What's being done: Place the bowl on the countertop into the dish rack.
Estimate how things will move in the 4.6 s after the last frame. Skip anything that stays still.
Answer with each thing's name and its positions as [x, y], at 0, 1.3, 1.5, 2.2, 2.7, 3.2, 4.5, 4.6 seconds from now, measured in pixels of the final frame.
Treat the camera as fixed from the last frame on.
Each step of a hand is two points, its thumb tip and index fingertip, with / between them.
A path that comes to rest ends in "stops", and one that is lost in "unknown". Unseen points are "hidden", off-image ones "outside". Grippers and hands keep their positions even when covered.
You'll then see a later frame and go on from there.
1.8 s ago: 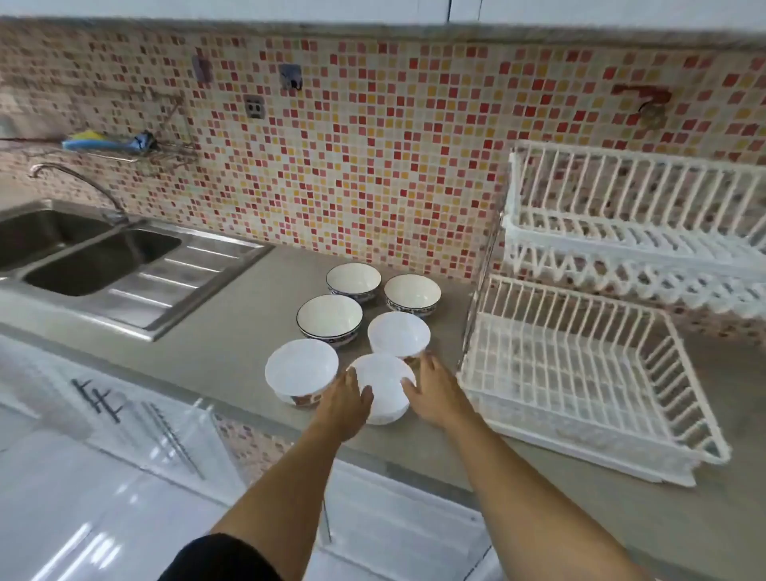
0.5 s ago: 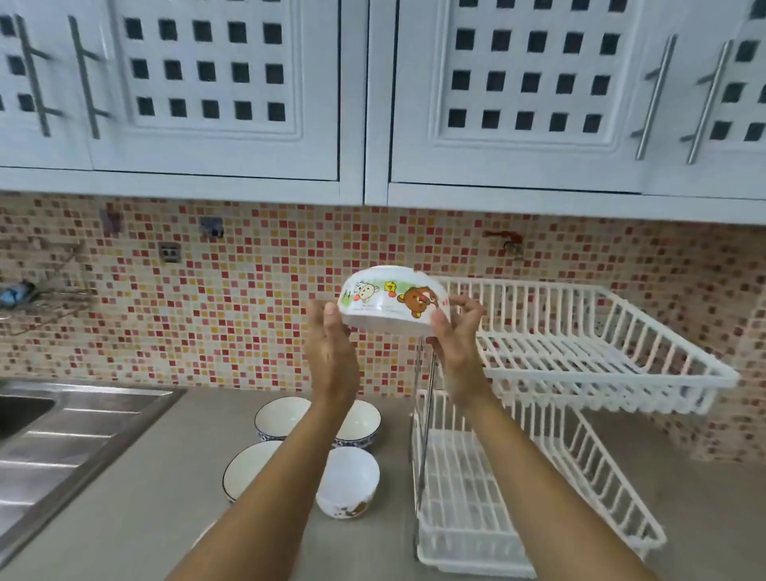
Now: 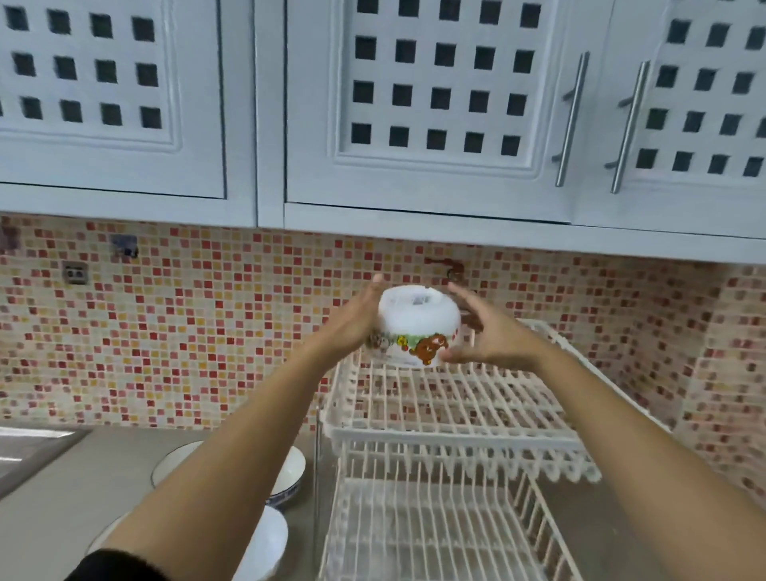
white bowl with colorful cartoon print: [415, 326] [401, 389] stops
white bowl with bear and round logo: outside outside outside outside [139, 470] [326, 273] [405, 367] [403, 368]
left hand: [386, 271]/[383, 291] [242, 323]/[239, 333] [109, 414]/[106, 428] outside [68, 458]/[78, 415] [252, 288]/[276, 250] [404, 341]/[384, 334] [404, 344]/[382, 337]
right hand: [434, 357]/[445, 284] [304, 328]/[313, 293] [175, 418]/[194, 373] outside [140, 461]/[190, 416] [345, 293]/[362, 239] [416, 396]/[433, 344] [415, 401]/[434, 345]

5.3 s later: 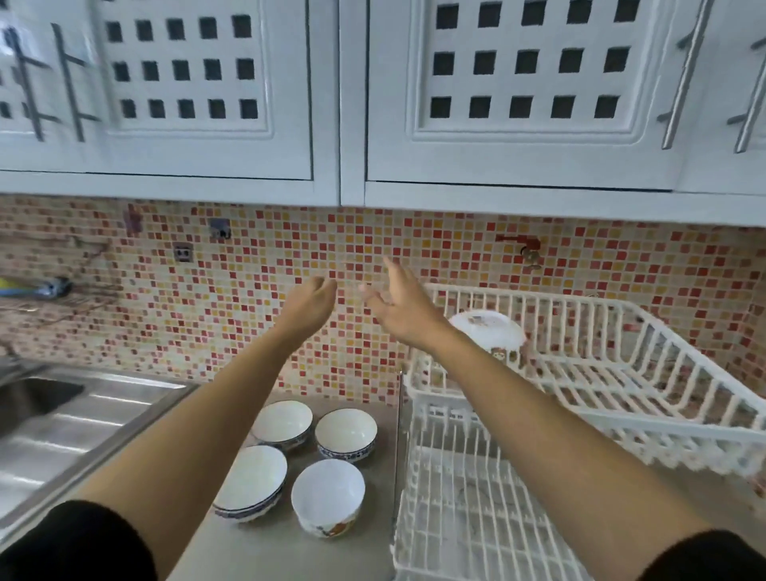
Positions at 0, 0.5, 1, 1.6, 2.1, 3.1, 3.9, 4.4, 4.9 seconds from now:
white bowl with colorful cartoon print: [328, 497] [328, 497] [331, 496] [298, 433] [332, 332] [493, 338] [496, 352] stops
left hand: [330, 278]/[329, 286] [273, 449]/[276, 460] [304, 522]/[288, 499] [246, 410]/[273, 418] [275, 299]/[317, 316] [470, 314]/[457, 306] [468, 303]/[451, 296] [317, 331]/[315, 316] [205, 488]/[206, 473]
right hand: [354, 285]/[379, 255] [329, 447]/[359, 427] [341, 514]/[352, 516] [301, 454]/[309, 421] [290, 372]/[345, 321] [508, 395]/[524, 297] [523, 399]/[537, 305] [357, 363]/[383, 309] [241, 475]/[285, 437]

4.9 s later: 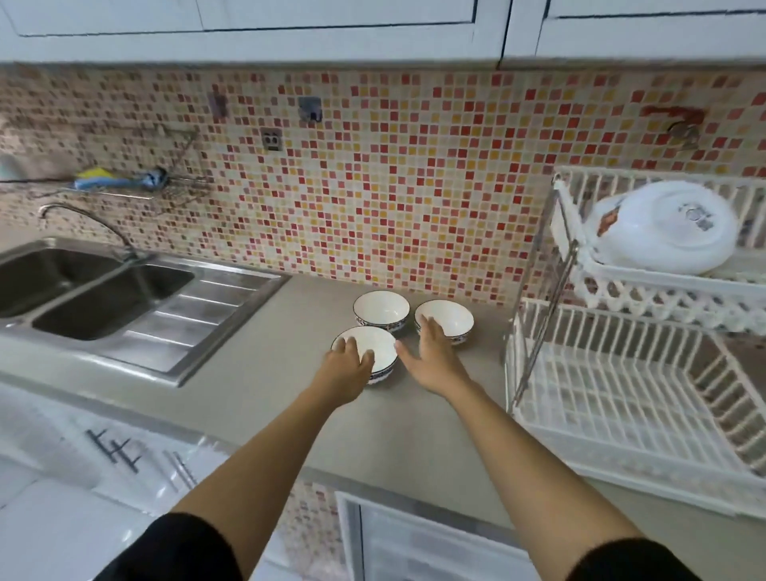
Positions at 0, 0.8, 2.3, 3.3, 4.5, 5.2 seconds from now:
blue and white bowl with patterned bands: [366, 353] [365, 354] outside outside outside outside
left hand: [361, 351]/[352, 340] [344, 354]/[333, 356] outside outside [754, 263]/outside outside
right hand: [394, 341]/[422, 314] [391, 366]/[392, 360] outside outside outside outside

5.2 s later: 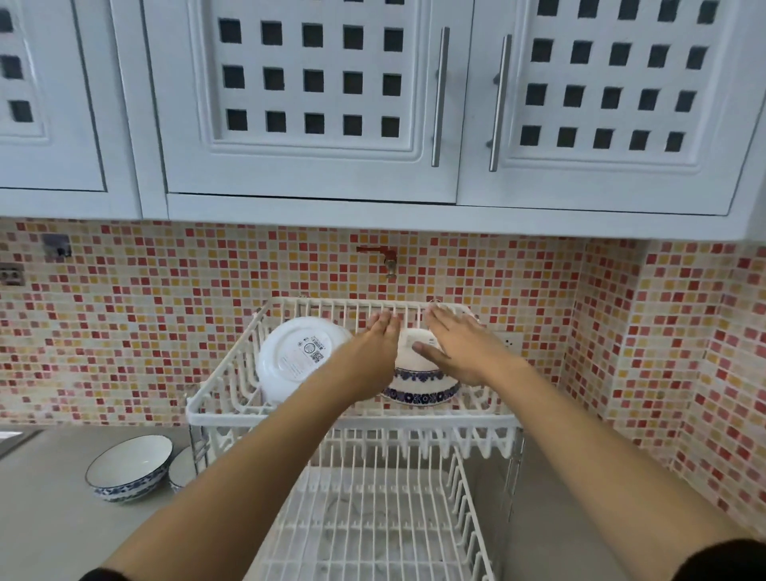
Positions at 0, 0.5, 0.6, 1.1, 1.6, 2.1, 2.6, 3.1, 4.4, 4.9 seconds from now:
blue and white floral bowl: [186, 470] [186, 470] [186, 470] [186, 470] [186, 470] [202, 465] [136, 489] outside [433, 320] [423, 344]
left hand: [382, 349]/[391, 306] [129, 331]/[127, 297] [78, 364]/[79, 331] [39, 513]/[43, 502] [151, 485]/[147, 503] [167, 490]/[164, 484] [79, 504]/[95, 469] outside [441, 337]/[412, 289] [427, 365]/[402, 304]
right hand: [413, 344]/[426, 306] [159, 326]/[191, 283] [98, 348]/[141, 304] [130, 472]/[175, 443] [201, 467]/[235, 455] [229, 475]/[236, 477] [173, 497]/[192, 473] [10, 461]/[40, 450] [450, 357]/[455, 280] [443, 379]/[433, 313]

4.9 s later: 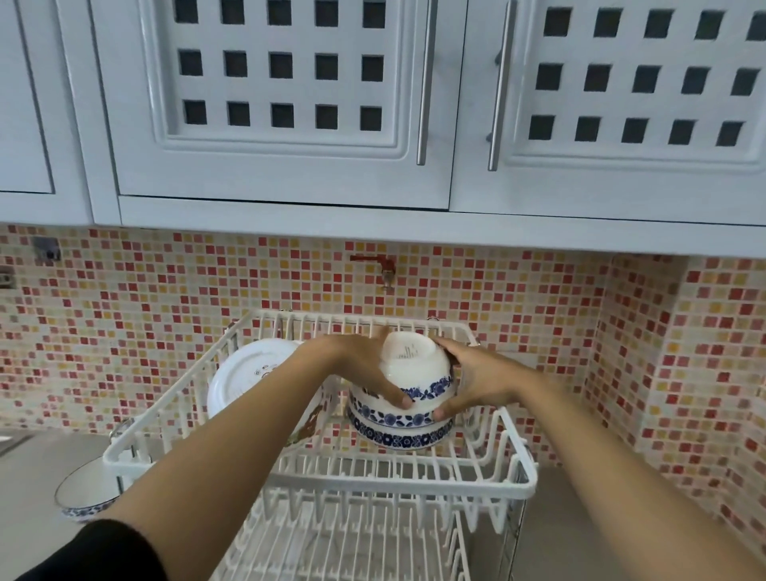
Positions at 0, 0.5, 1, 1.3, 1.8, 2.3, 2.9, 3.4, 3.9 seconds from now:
blue and white floral bowl: [409, 375] [405, 380] [384, 384] stops
blue and white floral bowl: [87, 490] [87, 490] [87, 490] [87, 490] [87, 490] [95, 480] [114, 491] [50, 472] outside
left hand: [411, 402]/[390, 324] [413, 400]/[392, 321] [243, 345]/[246, 300] outside/[13, 340] outside [46, 489]/[37, 490] [59, 509]/[57, 492] outside outside
right hand: [429, 421]/[425, 336] [431, 426]/[423, 349] [287, 343]/[313, 294] [5, 382]/[78, 312] outside/[29, 435] [95, 476]/[136, 450] [137, 478]/[157, 447] [70, 475]/[100, 431] outside

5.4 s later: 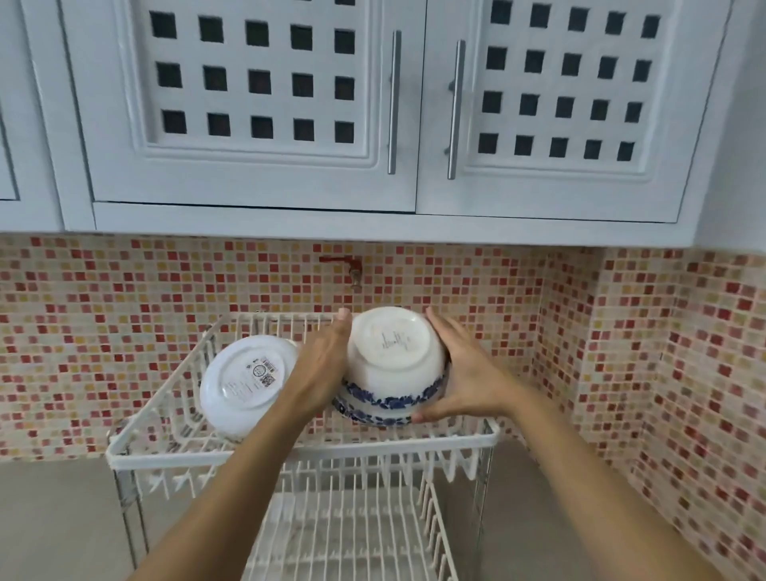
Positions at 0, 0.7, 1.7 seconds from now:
blue and white floral bowl: [393, 357] [391, 381] [394, 380]
left hand: [347, 303]/[384, 320] [362, 335]/[366, 334] [382, 356]/[348, 315]

